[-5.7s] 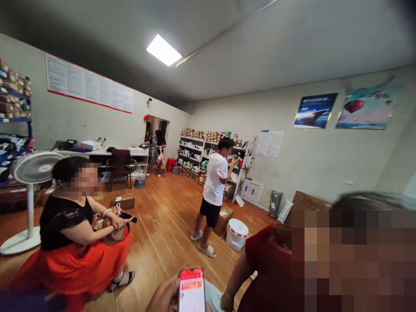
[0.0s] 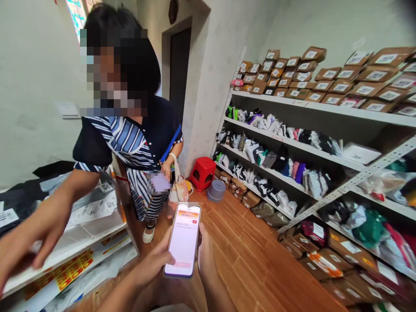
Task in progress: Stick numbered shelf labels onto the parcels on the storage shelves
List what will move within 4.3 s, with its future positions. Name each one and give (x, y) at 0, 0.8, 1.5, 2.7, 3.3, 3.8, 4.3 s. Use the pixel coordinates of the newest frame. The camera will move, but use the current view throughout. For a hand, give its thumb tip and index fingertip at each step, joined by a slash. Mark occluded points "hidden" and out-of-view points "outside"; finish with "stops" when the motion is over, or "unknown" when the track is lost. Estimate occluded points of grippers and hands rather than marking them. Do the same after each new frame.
smartphone: (183, 240) (185, 243) (180, 255) outside hidden hidden hidden
left hand: (171, 262)/(177, 218) (176, 262)/(181, 222) (172, 273)/(179, 230) outside unknown
right hand: (200, 223)/(187, 225) (198, 223)/(187, 226) (194, 225)/(181, 231) outside unknown

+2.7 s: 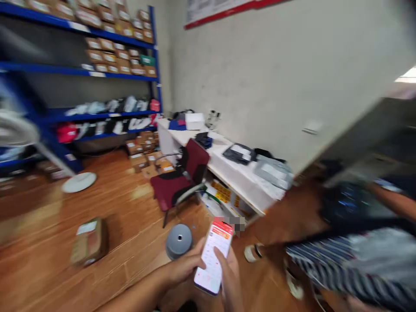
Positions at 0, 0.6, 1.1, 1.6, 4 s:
smartphone: (213, 257) (79, 229) (91, 228) (97, 227) hidden
left hand: (202, 270)/(218, 238) (63, 238)/(88, 216) unknown
right hand: (213, 246)/(213, 239) (90, 220)/(88, 223) unknown

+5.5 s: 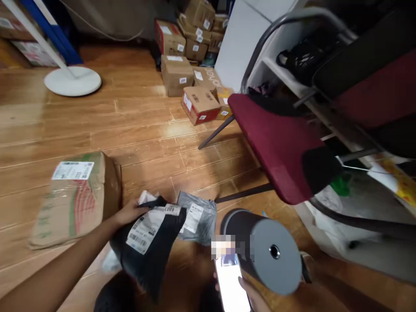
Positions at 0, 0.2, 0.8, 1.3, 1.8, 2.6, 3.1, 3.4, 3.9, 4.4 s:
smartphone: (230, 279) (216, 245) (206, 264) (195, 247) (194, 250) (182, 234) (205, 247) (202, 256) (176, 252) (173, 248)
black plastic mailer parcel: (150, 238) (155, 248) (155, 207) (155, 207) (155, 207) (137, 206) stops
narrow white mailer parcel: (146, 198) (172, 221) (171, 188) (174, 192) (174, 192) (174, 192) (185, 200) (178, 209) (176, 202) (176, 202)
left hand: (152, 210)/(151, 212) (163, 229)/(168, 226) (185, 214)/(191, 212) (146, 236)/(157, 231) (147, 232)/(157, 227) (161, 220)/(159, 210) (180, 197)/(185, 197) (180, 198)/(189, 202) (129, 256)/(142, 254) (126, 266)/(139, 266)
right hand: (237, 274)/(220, 276) (221, 241)/(212, 239) (212, 269)/(205, 249) (205, 240)/(196, 231) (205, 242)/(195, 234) (192, 223)/(177, 226) (217, 239)/(205, 236) (216, 249)/(202, 246) (189, 240)/(172, 241) (186, 237)/(171, 238)

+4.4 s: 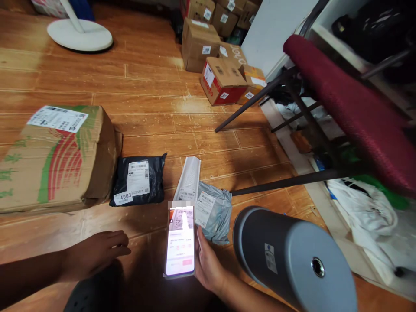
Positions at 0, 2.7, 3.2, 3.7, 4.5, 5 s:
smartphone: (180, 240) (139, 213) (167, 230) (231, 238) (222, 216) hidden
grey plastic mailer parcel: (211, 212) (211, 212) (211, 212) (206, 206) (198, 183) (209, 178)
right hand: (199, 227)/(177, 226) (155, 196)/(144, 197) (186, 211)/(168, 210) (259, 234)/(231, 226) (241, 210)/(225, 202) unknown

